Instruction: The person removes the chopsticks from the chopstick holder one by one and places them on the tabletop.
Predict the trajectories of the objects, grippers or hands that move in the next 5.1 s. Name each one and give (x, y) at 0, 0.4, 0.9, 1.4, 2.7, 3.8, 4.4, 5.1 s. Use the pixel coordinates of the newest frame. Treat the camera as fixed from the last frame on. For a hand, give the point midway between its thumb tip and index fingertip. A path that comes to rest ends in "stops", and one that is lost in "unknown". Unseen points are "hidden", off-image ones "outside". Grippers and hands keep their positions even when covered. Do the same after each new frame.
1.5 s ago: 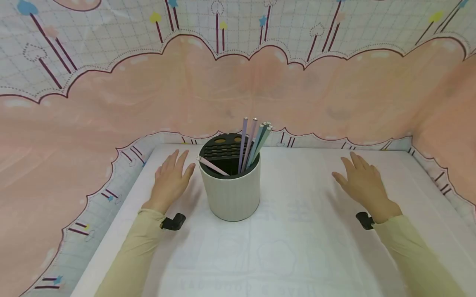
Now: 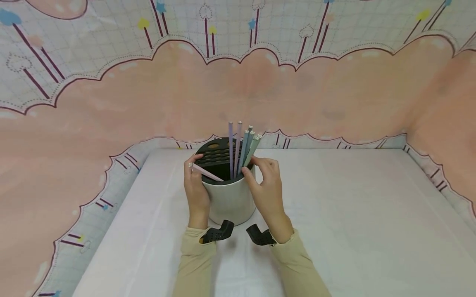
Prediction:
mint green chopstick: (251, 153) (249, 157) (256, 156) (288, 154) (290, 167) (295, 192) (293, 192) (286, 190)
left hand: (195, 161) (195, 161) (194, 160) (193, 159) (194, 151) stops
right hand: (241, 162) (238, 167) (245, 162) (282, 152) (291, 159) (292, 185) (272, 160) (240, 163)

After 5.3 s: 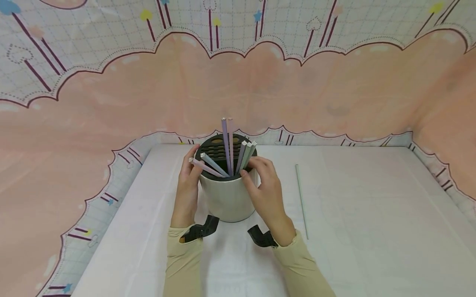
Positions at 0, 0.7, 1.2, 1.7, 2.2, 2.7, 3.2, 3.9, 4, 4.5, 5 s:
mint green chopstick: (248, 158) (243, 157) (243, 158) (265, 158) (320, 153) (317, 153) (295, 165) (286, 180) (288, 181) (292, 189) (291, 191)
right hand: (239, 166) (244, 162) (236, 168) (252, 160) (311, 149) (315, 146) (288, 157) (279, 179) (281, 181) (286, 184) (286, 185)

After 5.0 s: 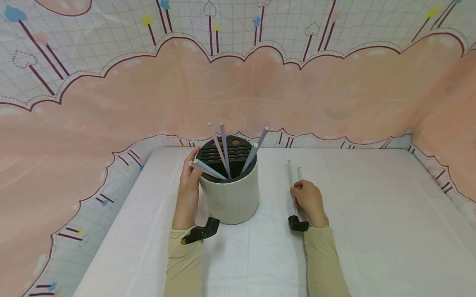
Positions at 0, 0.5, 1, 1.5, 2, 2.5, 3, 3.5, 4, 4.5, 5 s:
lavender chopstick: (258, 145) (258, 145) (258, 145) (258, 145) (249, 160) (257, 156) (314, 152) (312, 172) (300, 188) (300, 193) (296, 197)
right hand: (288, 187) (289, 187) (283, 174) (258, 158) (238, 170) (247, 161) (318, 147) (313, 153) (295, 179) (293, 183) (292, 177)

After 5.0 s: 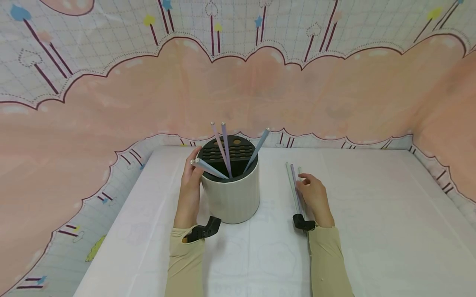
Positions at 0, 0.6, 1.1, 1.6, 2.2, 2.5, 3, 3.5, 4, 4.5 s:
light blue chopstick: (257, 151) (257, 151) (255, 154) (254, 162) (332, 163) (318, 167) (301, 184) (300, 194) (298, 201) (298, 201)
right hand: (293, 178) (269, 155) (245, 162) (241, 166) (332, 150) (313, 155) (295, 174) (294, 183) (294, 179) (285, 166)

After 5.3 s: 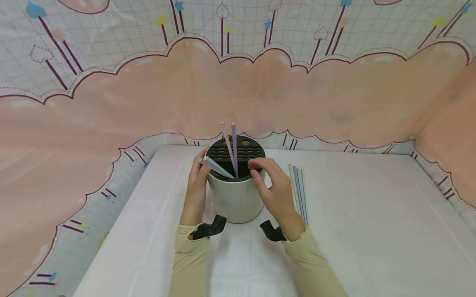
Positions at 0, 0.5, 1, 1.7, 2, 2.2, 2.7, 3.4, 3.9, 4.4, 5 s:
light blue chopstick: (219, 167) (220, 168) (252, 156) (336, 152) (327, 164) (316, 176) (307, 189) (305, 195) (306, 200) stops
right hand: (246, 167) (224, 177) (238, 166) (329, 146) (325, 154) (313, 161) (299, 181) (299, 186) (300, 186) (293, 172) (257, 174)

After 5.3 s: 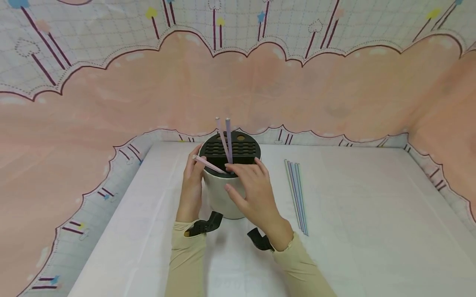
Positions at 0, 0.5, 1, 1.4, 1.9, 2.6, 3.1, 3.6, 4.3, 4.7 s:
pale pink chopstick: (210, 165) (217, 160) (266, 159) (323, 152) (327, 159) (307, 183) (307, 190) (304, 194) stops
right hand: (222, 175) (220, 172) (253, 162) (310, 150) (320, 155) (302, 176) (302, 183) (302, 181) (276, 163) (250, 159)

